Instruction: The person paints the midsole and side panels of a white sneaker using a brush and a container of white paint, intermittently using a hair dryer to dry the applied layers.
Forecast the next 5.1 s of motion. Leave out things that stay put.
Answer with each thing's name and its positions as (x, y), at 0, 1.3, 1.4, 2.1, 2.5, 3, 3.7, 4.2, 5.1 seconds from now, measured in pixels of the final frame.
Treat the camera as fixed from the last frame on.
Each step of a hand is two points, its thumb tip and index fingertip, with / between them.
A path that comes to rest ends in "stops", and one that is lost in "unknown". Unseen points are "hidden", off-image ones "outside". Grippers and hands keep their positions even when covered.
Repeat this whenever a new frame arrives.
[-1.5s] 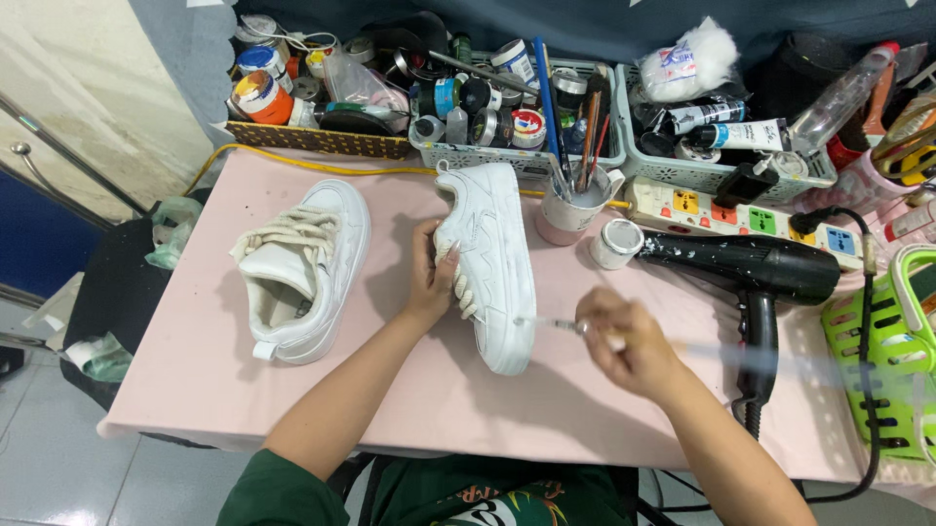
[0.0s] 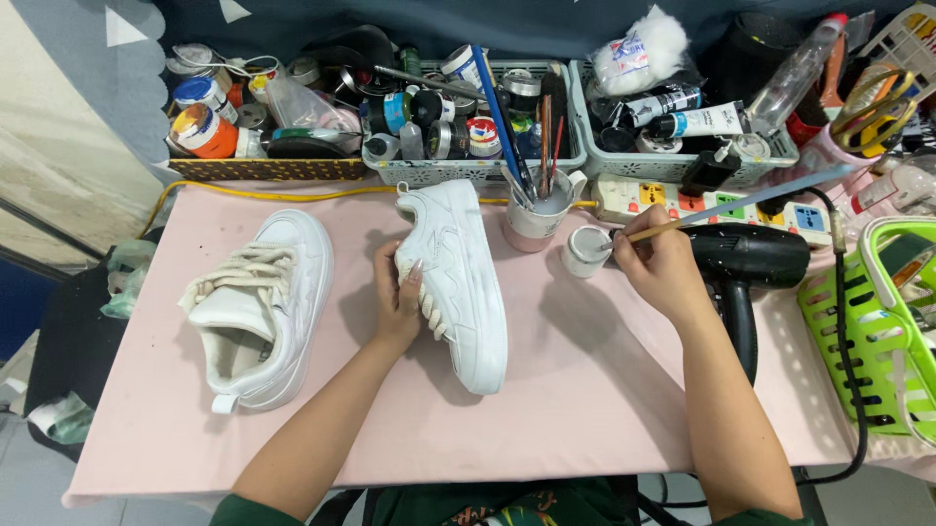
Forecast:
long paintbrush with wood and blue handle: (695, 218) (748, 265) (714, 295) (642, 397) (640, 392) (645, 416) (627, 439) (598, 458) (615, 453)
right hand: (616, 239)/(633, 236) (686, 250)/(698, 252) (634, 280)/(649, 283) (551, 348)/(570, 355) (538, 362)/(557, 356) (543, 376)/(555, 376) (553, 369)/(553, 358) (533, 384)/(559, 401) (549, 379)/(543, 366)

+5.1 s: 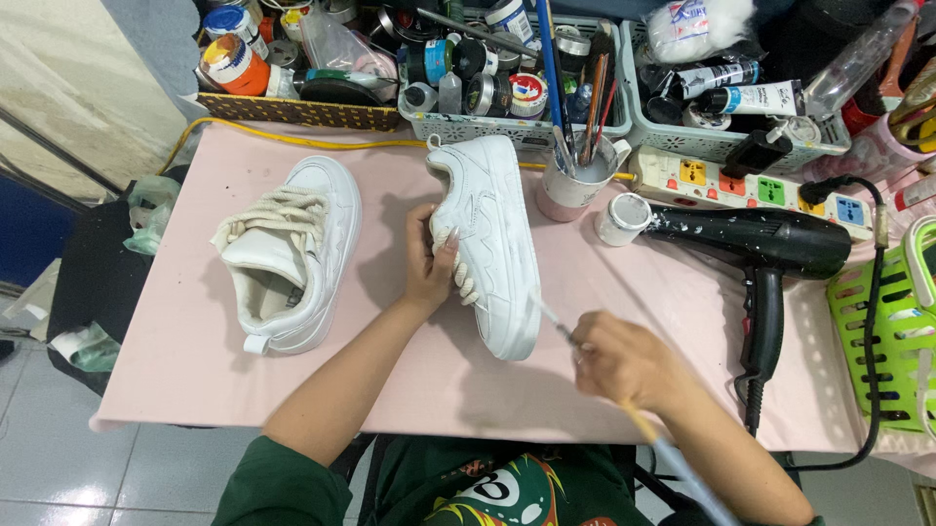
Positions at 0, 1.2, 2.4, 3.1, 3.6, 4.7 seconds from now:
white sneaker: (491, 245) (492, 247) (485, 272) (492, 269) (499, 261) (492, 254)
long paintbrush with wood and blue handle: (651, 434) (688, 333) (688, 288) (681, 340) (682, 358) (676, 342)
left hand: (452, 237)/(440, 210) (453, 245)/(438, 215) (479, 225)/(477, 203) (485, 225)/(481, 197) (482, 236)/(479, 199) (468, 229)/(464, 196)
right hand: (586, 355)/(584, 341) (594, 288)/(614, 281) (591, 272)/(609, 273) (571, 315)/(588, 310) (570, 324)/(594, 320) (588, 293)/(607, 296)

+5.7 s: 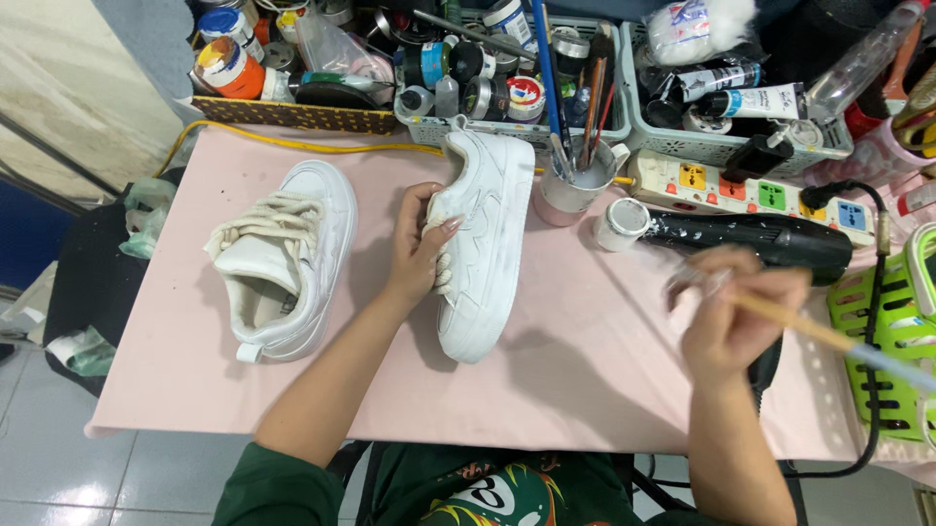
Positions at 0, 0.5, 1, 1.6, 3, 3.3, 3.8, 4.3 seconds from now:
long paintbrush with wood and blue handle: (819, 333) (724, 213) (731, 219) (780, 331) (580, 441) (666, 377) (670, 336) (680, 331)
right hand: (721, 270)/(746, 279) (654, 214)/(673, 212) (664, 202)/(679, 202) (673, 297)/(689, 305) (543, 352)/(552, 366) (570, 323)/(594, 321) (578, 301)/(599, 295) (588, 282)/(609, 280)

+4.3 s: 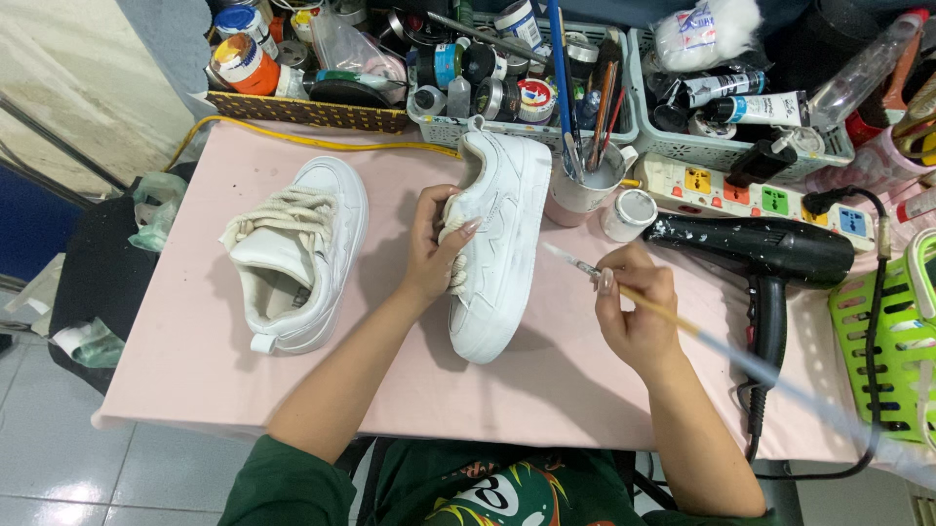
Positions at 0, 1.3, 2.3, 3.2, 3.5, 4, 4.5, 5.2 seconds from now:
long paintbrush with wood and blue handle: (690, 329) (647, 378) (728, 198) (769, 292) (710, 331) (682, 375) (685, 369) (728, 352)
left hand: (471, 228)/(458, 196) (462, 224)/(452, 193) (465, 218)/(462, 195) (468, 223)/(461, 199) (468, 221)/(461, 197) (473, 222)/(464, 197) (473, 221)/(465, 199) (455, 208)/(446, 190)
right hand: (600, 281)/(621, 278) (568, 317)/(589, 318) (659, 205)/(675, 205) (674, 273)/(684, 282) (608, 302)/(624, 307) (578, 337)/(598, 340) (580, 332)/(601, 332) (629, 300)/(647, 293)

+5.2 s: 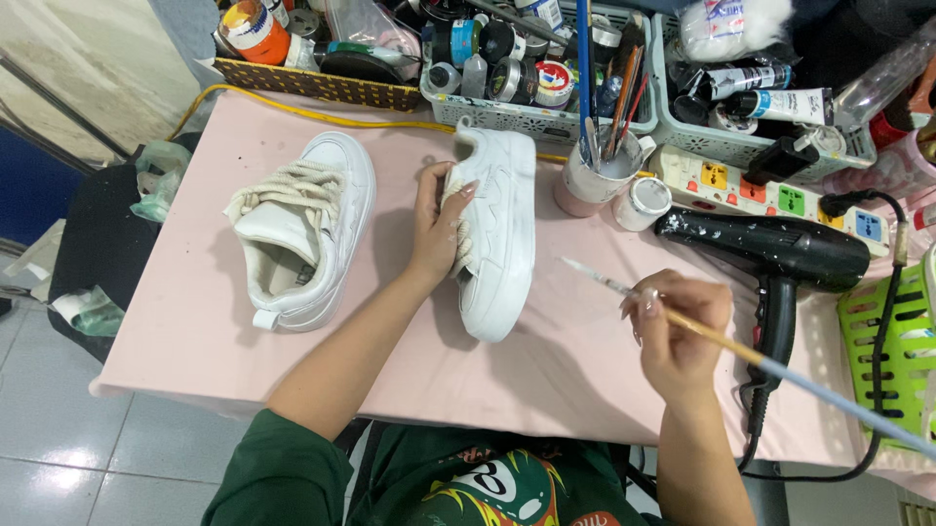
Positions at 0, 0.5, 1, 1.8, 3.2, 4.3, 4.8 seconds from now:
long paintbrush with wood and blue handle: (746, 354) (663, 387) (617, 422) (708, 302) (705, 323) (723, 273) (722, 280)
left hand: (467, 190)/(458, 171) (451, 179)/(442, 169) (451, 181)/(441, 168) (460, 192)/(448, 169) (466, 204)/(453, 174) stops
right hand: (644, 294)/(664, 288) (575, 305)/(594, 310) (561, 322)/(578, 336) (588, 298)/(603, 292) (576, 296)/(586, 295) (593, 254)/(615, 248) (600, 245)/(620, 241)

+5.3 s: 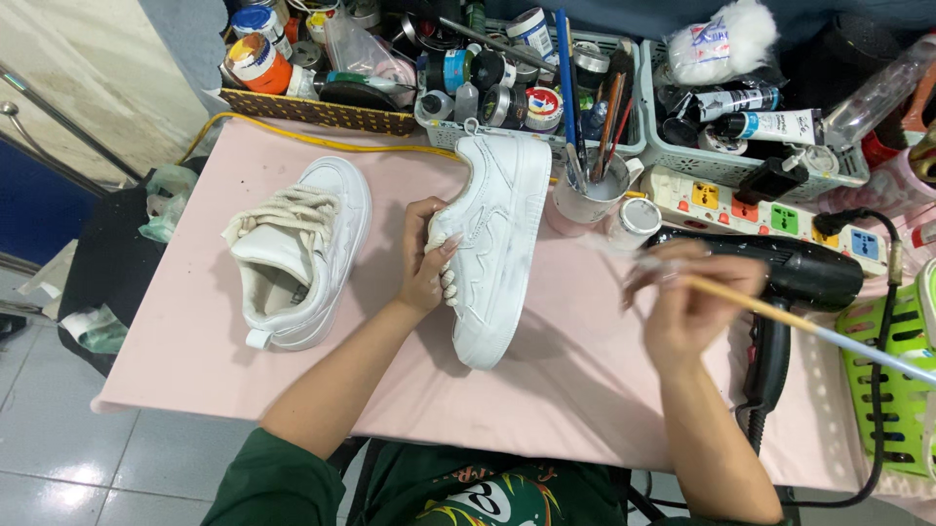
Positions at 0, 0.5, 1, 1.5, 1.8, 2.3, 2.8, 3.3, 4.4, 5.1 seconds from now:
white sneaker: (494, 245) (487, 254) (486, 252) (481, 254) (478, 252) (488, 249) (484, 253) (486, 255) (489, 258) (534, 256)
long paintbrush with wood and blue handle: (782, 317) (681, 292) (654, 324) stops
black hair dryer: (778, 272) (778, 272) (778, 272) (779, 274) (855, 275) (740, 242) (717, 215) (734, 204) (744, 222) (823, 282)
left hand: (452, 243)/(444, 209) (450, 230)/(444, 205) (451, 226)/(442, 202) (447, 223)/(440, 200) (445, 218)/(438, 196) (455, 217)/(447, 198) (452, 216)/(445, 199) (451, 219)/(445, 200) (456, 218)/(450, 200) (499, 220)/(492, 199)
right hand: (669, 265)/(695, 266) (647, 230)/(648, 211) (800, 258)/(827, 249) (752, 325)/(783, 332) (800, 343)/(827, 341) (739, 323)/(778, 300) (732, 297)/(757, 252) (760, 281)/(792, 248) (742, 278)/(784, 247) (825, 339)/(878, 314)

